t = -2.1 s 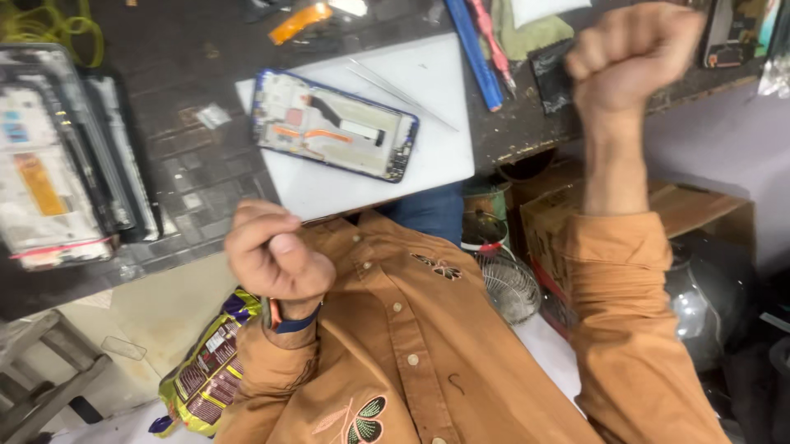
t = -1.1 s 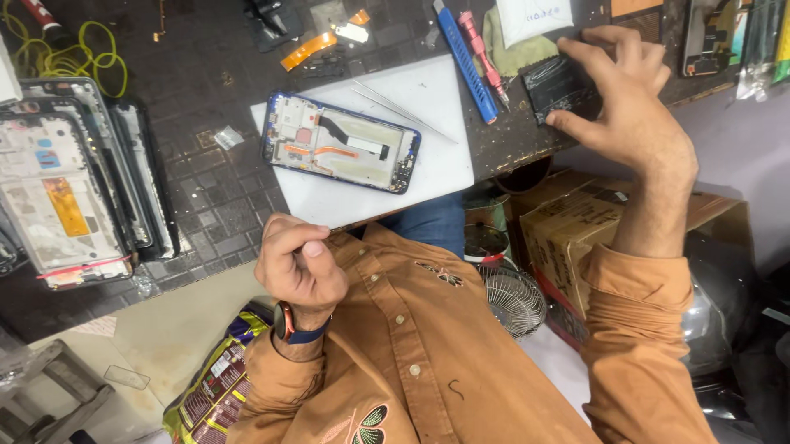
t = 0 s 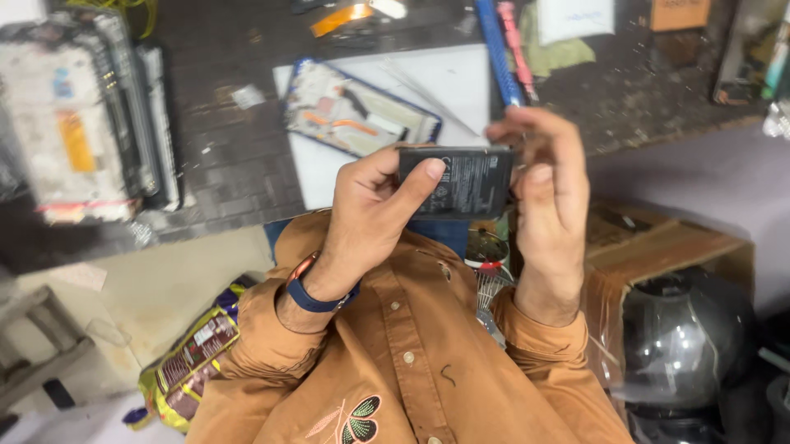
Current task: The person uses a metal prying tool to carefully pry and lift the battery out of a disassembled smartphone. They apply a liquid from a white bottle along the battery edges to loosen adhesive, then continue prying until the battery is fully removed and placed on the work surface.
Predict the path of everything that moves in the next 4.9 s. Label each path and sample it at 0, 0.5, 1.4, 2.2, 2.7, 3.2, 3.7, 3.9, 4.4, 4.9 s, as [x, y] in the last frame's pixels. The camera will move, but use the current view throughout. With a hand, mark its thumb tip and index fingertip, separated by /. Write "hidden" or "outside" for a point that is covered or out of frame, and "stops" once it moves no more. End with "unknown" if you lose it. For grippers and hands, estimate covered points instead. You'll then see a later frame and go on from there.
black phone battery: [456, 183] [388, 169] [321, 197] [320, 178] [319, 173] [341, 130] [332, 131] stops
blue-edged open smartphone frame: [362, 116] [362, 116] [362, 116] [355, 94] [419, 79] [587, 49] [558, 55] stops
left hand: [438, 165]/[448, 160] [374, 160]/[379, 155] [290, 177]/[316, 177] [301, 166]/[317, 160] [301, 154]/[317, 150] [338, 131]/[314, 104] [327, 152]/[311, 120] [307, 158]/[310, 121] [292, 157]/[295, 123] [300, 159]/[304, 124]
right hand: [548, 165]/[517, 127] [486, 119]/[422, 147] [395, 167]/[416, 122] [379, 153]/[413, 81] [427, 136]/[487, 76] [570, 117]/[613, 92] [448, 143]/[456, 171] [354, 97]/[370, 138] [335, 96]/[356, 139] [445, 138]/[437, 170]

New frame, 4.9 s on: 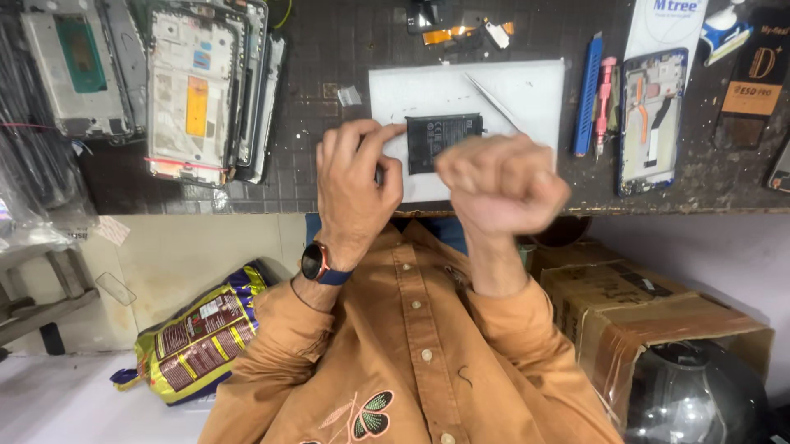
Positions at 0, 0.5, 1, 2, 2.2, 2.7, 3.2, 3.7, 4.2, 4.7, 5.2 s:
black phone battery: [444, 143] [446, 147] [444, 154] [452, 139] [452, 139] [452, 139] [452, 139] [452, 139] [452, 139] [447, 144] [467, 191]
left hand: [383, 158]/[398, 127] [430, 170]/[410, 113] [431, 170]/[419, 135] [371, 155]/[399, 144] [368, 157]/[396, 150] [358, 152]/[385, 140] [349, 154]/[366, 148] [397, 152]/[395, 139] [411, 156]/[401, 126] [437, 176]/[421, 136] [446, 228]/[442, 227]
right hand: [541, 168]/[515, 196] [501, 175]/[501, 187] [455, 156]/[464, 123] [453, 90]/[445, 139] [461, 95]/[460, 139] [432, 121]/[431, 160] [438, 116]/[440, 155] [522, 59]/[505, 119] [464, 68]/[469, 113] [502, 141]/[511, 144] [487, 212]/[536, 206]

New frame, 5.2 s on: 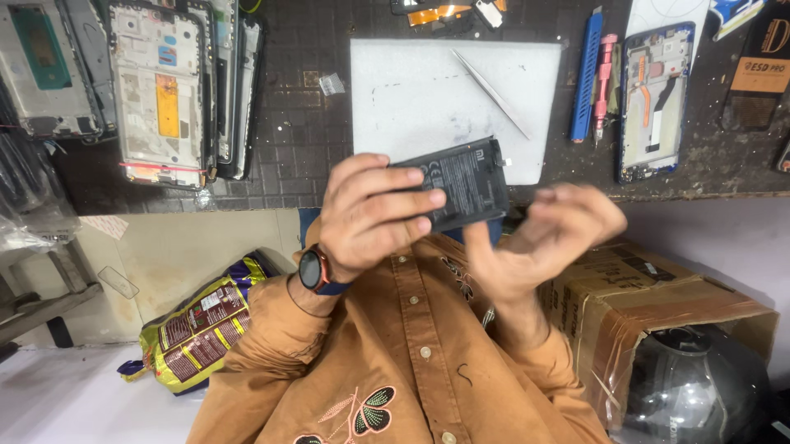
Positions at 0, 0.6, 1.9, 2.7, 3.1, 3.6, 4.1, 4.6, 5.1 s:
black phone battery: [447, 186] [476, 187] [487, 197] [480, 185] [484, 162] [486, 160] [466, 137] [444, 139] [388, 147]
blue-edged open smartphone frame: [655, 102] [655, 102] [655, 102] [655, 102] [655, 102] [655, 102] [655, 102] [651, 92] [696, 97]
left hand: [432, 221]/[427, 221] [451, 199]/[445, 160] [464, 201]/[467, 180] [462, 186]/[447, 170] [451, 163]/[456, 140] [457, 162]/[446, 144] [436, 131]/[424, 103] [421, 127]/[413, 100] [352, 127]/[349, 97]
right hand: [473, 204]/[526, 198] [510, 175]/[498, 170] [511, 191]/[497, 179] [473, 192]/[491, 174] [492, 168]/[481, 149] [481, 165]/[480, 161] [496, 162]/[514, 136] [606, 139]/[690, 104] [648, 145]/[720, 105]

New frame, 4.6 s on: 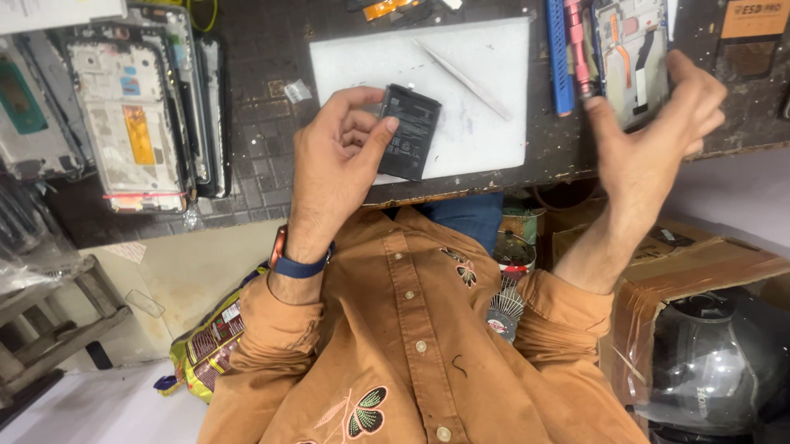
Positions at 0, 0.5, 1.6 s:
black phone battery: [405, 133] [348, 148] [334, 119]
blue-edged open smartphone frame: [631, 55] [677, 54] [402, 149]
left hand: [391, 124]/[381, 98] [319, 133]/[313, 104] [298, 104]/[291, 90]
right hand: [592, 111]/[675, 62] [634, 111]/[705, 59] [424, 193]/[436, 125]

